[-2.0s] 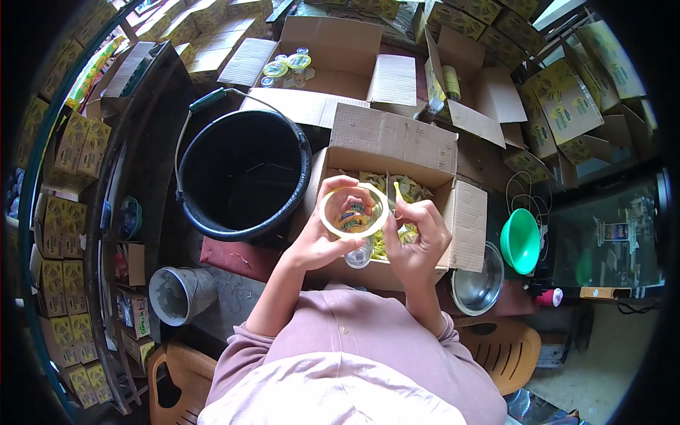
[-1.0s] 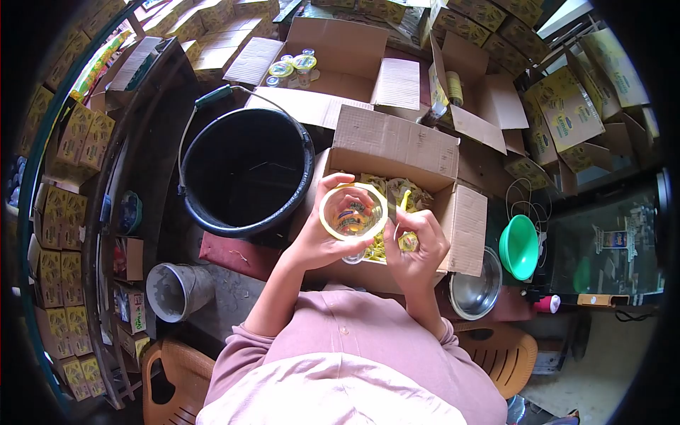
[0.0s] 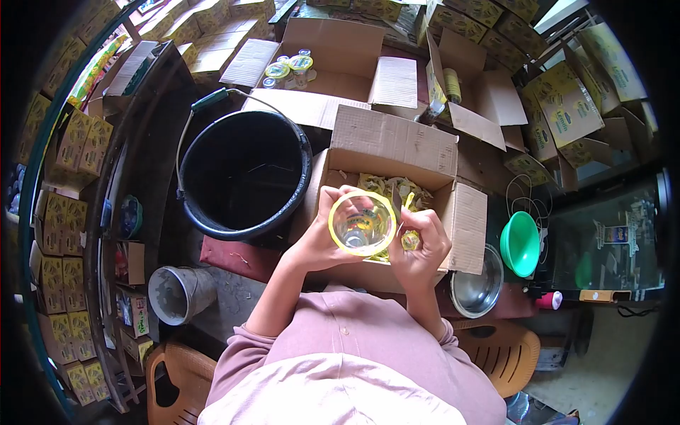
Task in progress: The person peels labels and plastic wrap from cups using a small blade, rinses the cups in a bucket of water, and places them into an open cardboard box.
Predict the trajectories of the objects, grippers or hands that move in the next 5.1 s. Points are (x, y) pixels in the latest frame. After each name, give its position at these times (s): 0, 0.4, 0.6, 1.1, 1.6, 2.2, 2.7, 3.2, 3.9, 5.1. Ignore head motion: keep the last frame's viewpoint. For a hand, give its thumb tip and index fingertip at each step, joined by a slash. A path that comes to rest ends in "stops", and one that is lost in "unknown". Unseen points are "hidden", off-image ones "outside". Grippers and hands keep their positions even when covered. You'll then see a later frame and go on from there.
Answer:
clear plastic cup with yellow rim: (361, 224) (360, 210) (359, 209) (357, 211) (361, 221) (357, 208) (360, 209) (360, 211) (364, 217) (361, 229)
small metal blade: (396, 200) (398, 205) (397, 207) (397, 210) (397, 205) (400, 214) (401, 211) (402, 207) (404, 204) (397, 209)
yellow plastic seal strip: (409, 201) (412, 201) (413, 205) (414, 208) (417, 208) (416, 218) (417, 217) (416, 211) (417, 205) (394, 192)
left hand: (369, 253)/(366, 200) (373, 236)/(357, 183) (374, 235)/(355, 182) (370, 238)/(355, 184) (374, 249)/(364, 194) (374, 247)/(356, 183) (374, 245)/(354, 182) (373, 249)/(353, 186) (375, 255)/(359, 190) (374, 259)/(365, 200)
right hand: (394, 225)/(400, 212) (395, 220)/(400, 208) (393, 224)/(398, 210) (393, 227)/(400, 218) (395, 223)/(401, 213) (390, 227)/(404, 226) (389, 227)/(400, 217) (393, 224)/(402, 212) (395, 222)/(405, 209) (391, 227)/(400, 218)

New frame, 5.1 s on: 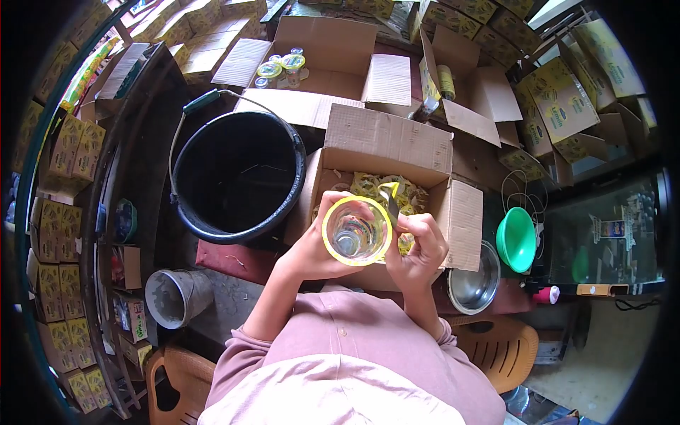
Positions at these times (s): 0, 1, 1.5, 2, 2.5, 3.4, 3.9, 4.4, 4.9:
clear plastic cup with yellow rim: (357, 231) (359, 219) (359, 221) (357, 217) (361, 216) (364, 225) (365, 227) (359, 223) (358, 217)
small metal blade: (393, 210) (397, 205) (402, 210) (399, 215) (403, 209) (406, 206) (405, 207) (400, 214) (411, 215)

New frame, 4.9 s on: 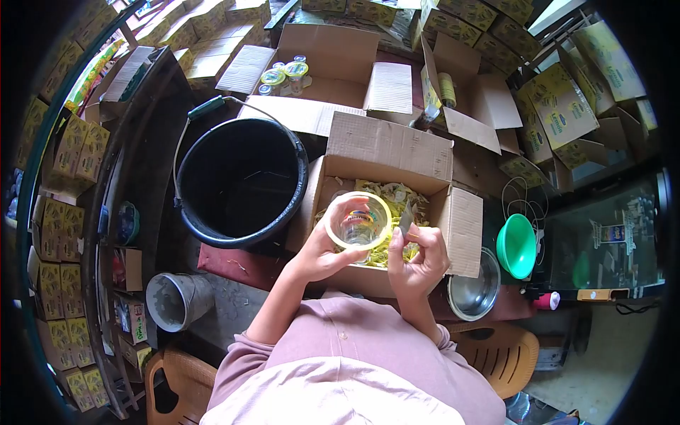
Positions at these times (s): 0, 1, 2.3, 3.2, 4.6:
clear plastic cup with yellow rim: (358, 223) (362, 223) (274, 209) (279, 230) (276, 177)
small metal blade: (406, 220) (403, 222) (381, 223) (314, 254) (314, 254)
left hand: (366, 253)/(365, 200) (367, 253)/(361, 201) (274, 223)/(262, 177) (259, 236)/(267, 190) (224, 227)/(236, 207)
right hand: (397, 233)/(406, 230) (393, 239)/(404, 231) (383, 233)/(396, 204) (345, 227)/(350, 230) (293, 201)/(294, 172)

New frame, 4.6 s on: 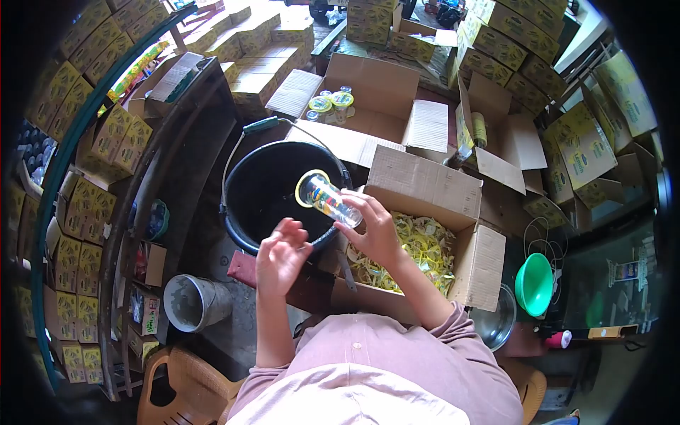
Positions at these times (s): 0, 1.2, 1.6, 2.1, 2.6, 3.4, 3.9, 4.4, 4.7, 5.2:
clear plastic cup with yellow rim: (328, 200) (457, 160) stops
small metal blade: (346, 271) (346, 271) (346, 271) (346, 271) (346, 271) (346, 271) (348, 263) (313, 203) (295, 204) (291, 208)
plastic cup with yellow Lemon lid: (312, 116) (312, 116) (312, 116) (312, 118) (358, 122) (281, 220) (274, 211) (285, 220) stops
left hand: (274, 237)/(287, 221) (299, 219)/(288, 204) (267, 227)/(254, 215) (273, 222)/(260, 211) (272, 221)/(260, 210) (257, 200)/(276, 191) (298, 213)/(269, 194) (311, 228)/(279, 199) (309, 230)/(286, 198) (309, 233)/(290, 198)
right hand: (341, 223)/(346, 197) (454, 158)/(463, 151) (429, 120)/(437, 112) (323, 125)/(306, 115) (362, 129)/(354, 117) (324, 246)/(329, 235) (352, 270)/(360, 252) (336, 216)/(320, 197) (321, 217)/(300, 199) (311, 230)/(294, 210)

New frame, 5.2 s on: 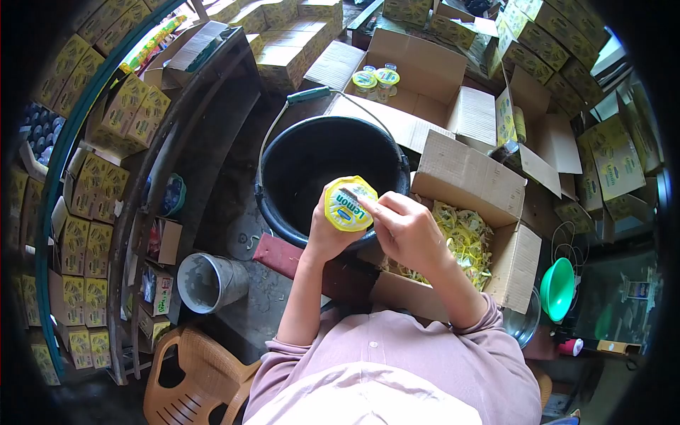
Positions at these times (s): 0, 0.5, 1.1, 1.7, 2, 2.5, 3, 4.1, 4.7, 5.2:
small metal blade: (354, 195) (352, 195) (351, 195) (390, 199) (389, 192) (348, 191) (339, 190) (341, 196) (377, 224) (443, 262)
plastic cup with yellow Lemon lid: (350, 204) (351, 205) (343, 200) (336, 195) (338, 193) (340, 200) (340, 201) (337, 198) (334, 198) (311, 197)
right hand: (380, 223)/(363, 200) (375, 225)/(359, 202) (377, 221)/(354, 199) (422, 225)/(404, 204) (416, 215)/(402, 193) (371, 214)/(355, 195) (363, 217)/(349, 196) (366, 219)/(351, 202) (402, 248)/(389, 231) (445, 279)/(451, 262)

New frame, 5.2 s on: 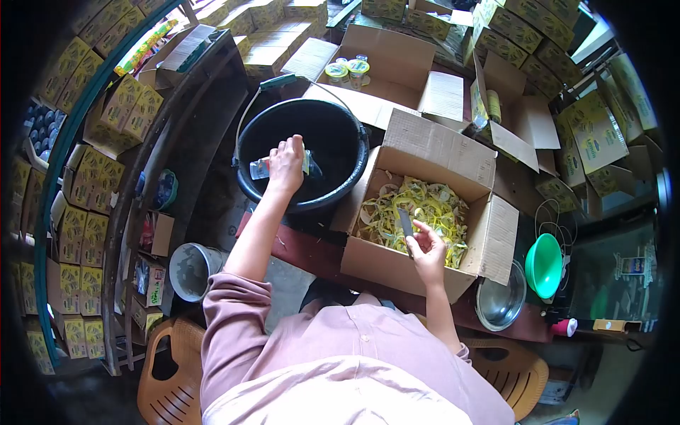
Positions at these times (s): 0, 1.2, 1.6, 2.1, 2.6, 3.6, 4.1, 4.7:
small metal blade: (406, 223) (398, 224) (397, 225) (397, 224) (389, 213) (354, 182) (348, 154) (346, 155)
plastic cup with yellow Lemon lid: (279, 167) (281, 168) (281, 169) (276, 155) (272, 143) (267, 164) (271, 171) (278, 169)
left hand: (296, 162)/(299, 142) (302, 170)/(306, 157) (305, 168)/(306, 158) (292, 158)/(301, 146) (273, 165)/(290, 137) (263, 182)/(271, 163) (270, 181)/(277, 167) (268, 185)/(275, 170)
right hand: (408, 239)/(414, 222) (399, 237)/(404, 222) (399, 238)/(403, 222) (399, 238)/(403, 223) (387, 229)/(396, 214) (343, 200)/(357, 189) (340, 173)/(352, 163) (339, 173)/(349, 162)

